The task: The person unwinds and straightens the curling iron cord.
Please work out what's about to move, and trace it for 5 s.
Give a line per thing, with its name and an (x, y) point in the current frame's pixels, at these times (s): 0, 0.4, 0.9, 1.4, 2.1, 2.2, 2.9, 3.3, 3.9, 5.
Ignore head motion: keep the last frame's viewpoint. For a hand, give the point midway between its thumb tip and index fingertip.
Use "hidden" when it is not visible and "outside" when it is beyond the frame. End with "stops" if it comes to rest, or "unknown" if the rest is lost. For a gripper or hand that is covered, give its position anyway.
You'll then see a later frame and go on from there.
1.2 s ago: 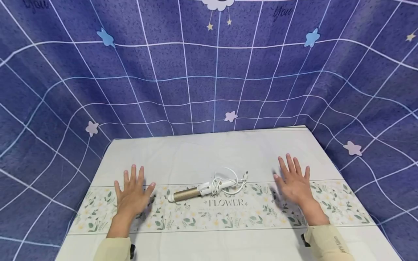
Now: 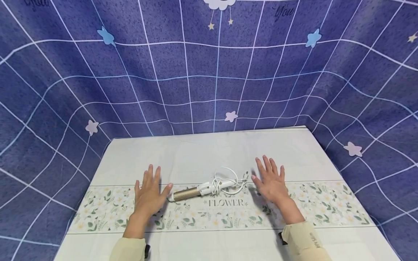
left hand: (161, 175) (167, 176) (176, 179) (182, 184) (189, 188) (190, 188) (192, 189) stops
right hand: (251, 167) (247, 168) (243, 169) stops

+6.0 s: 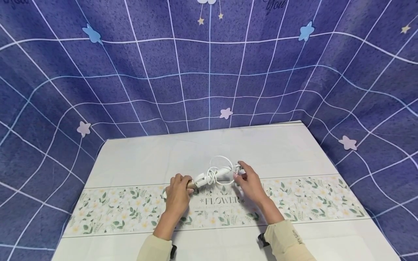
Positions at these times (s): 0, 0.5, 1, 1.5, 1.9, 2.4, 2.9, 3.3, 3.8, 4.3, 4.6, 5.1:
white and gold curling iron with cord: (202, 180) (202, 179) (202, 178) (202, 177) (201, 176) (200, 174) (200, 175) (202, 178) (196, 182) (184, 176) stops
left hand: (189, 184) (189, 183) (190, 183) (189, 182) (189, 182) (188, 182) (187, 182) (189, 183) (183, 185) (171, 183) stops
right hand: (232, 167) (231, 169) (231, 168) (231, 169) (232, 168) (228, 170) (234, 169) (244, 165) (263, 151) (272, 153) (272, 157) (272, 159)

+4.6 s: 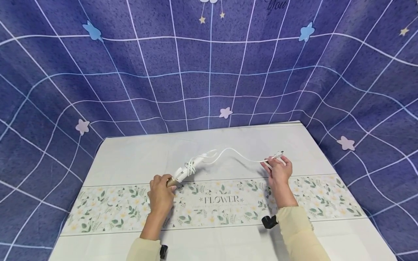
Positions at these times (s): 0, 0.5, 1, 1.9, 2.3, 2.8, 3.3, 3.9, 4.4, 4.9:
right hand: (271, 157) (272, 158) (270, 160) (268, 162) (265, 156) (249, 155) (228, 157) (219, 156) (220, 155) (226, 149)

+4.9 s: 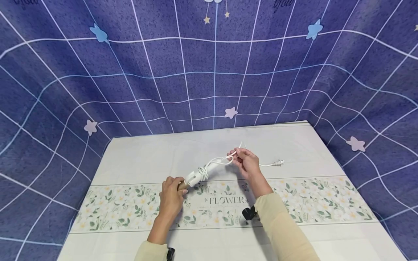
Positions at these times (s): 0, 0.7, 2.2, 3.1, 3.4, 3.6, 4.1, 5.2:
white and gold curling iron with cord: (194, 178) (184, 176) (170, 178) (170, 176) stops
left hand: (181, 184) (171, 182) (156, 185) (157, 184) stops
right hand: (231, 149) (249, 147) (266, 145) (257, 149) (254, 150) (253, 151) (251, 152) (252, 156)

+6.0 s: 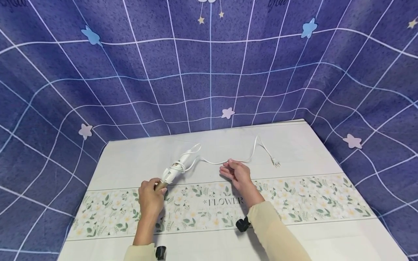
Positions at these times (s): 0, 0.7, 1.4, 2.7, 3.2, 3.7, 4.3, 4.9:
white and gold curling iron with cord: (170, 175) (173, 174) (177, 175) (177, 181) (171, 180) (169, 185) (157, 181) (150, 180)
left hand: (158, 183) (162, 182) (165, 183) (163, 190) (158, 190) (155, 192) (144, 193) (138, 193)
right hand: (225, 160) (207, 160) (196, 163) (212, 148) (223, 146) (231, 140) (236, 136) (222, 144)

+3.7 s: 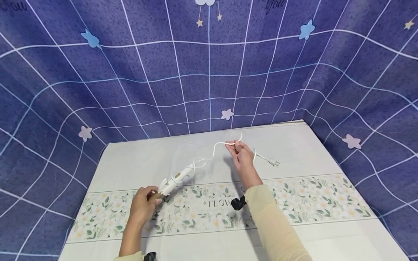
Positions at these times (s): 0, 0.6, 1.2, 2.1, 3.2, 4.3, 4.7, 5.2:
white and gold curling iron with cord: (169, 186) (157, 183) (150, 181) (150, 180) (151, 179) (158, 176) (160, 177) (163, 180)
left hand: (155, 194) (144, 195) (138, 194) (138, 193) (139, 191) (145, 189) (148, 190) (151, 190)
right hand: (231, 141) (236, 137) (222, 145) (215, 154) (211, 158) (182, 170) (178, 173) (182, 165)

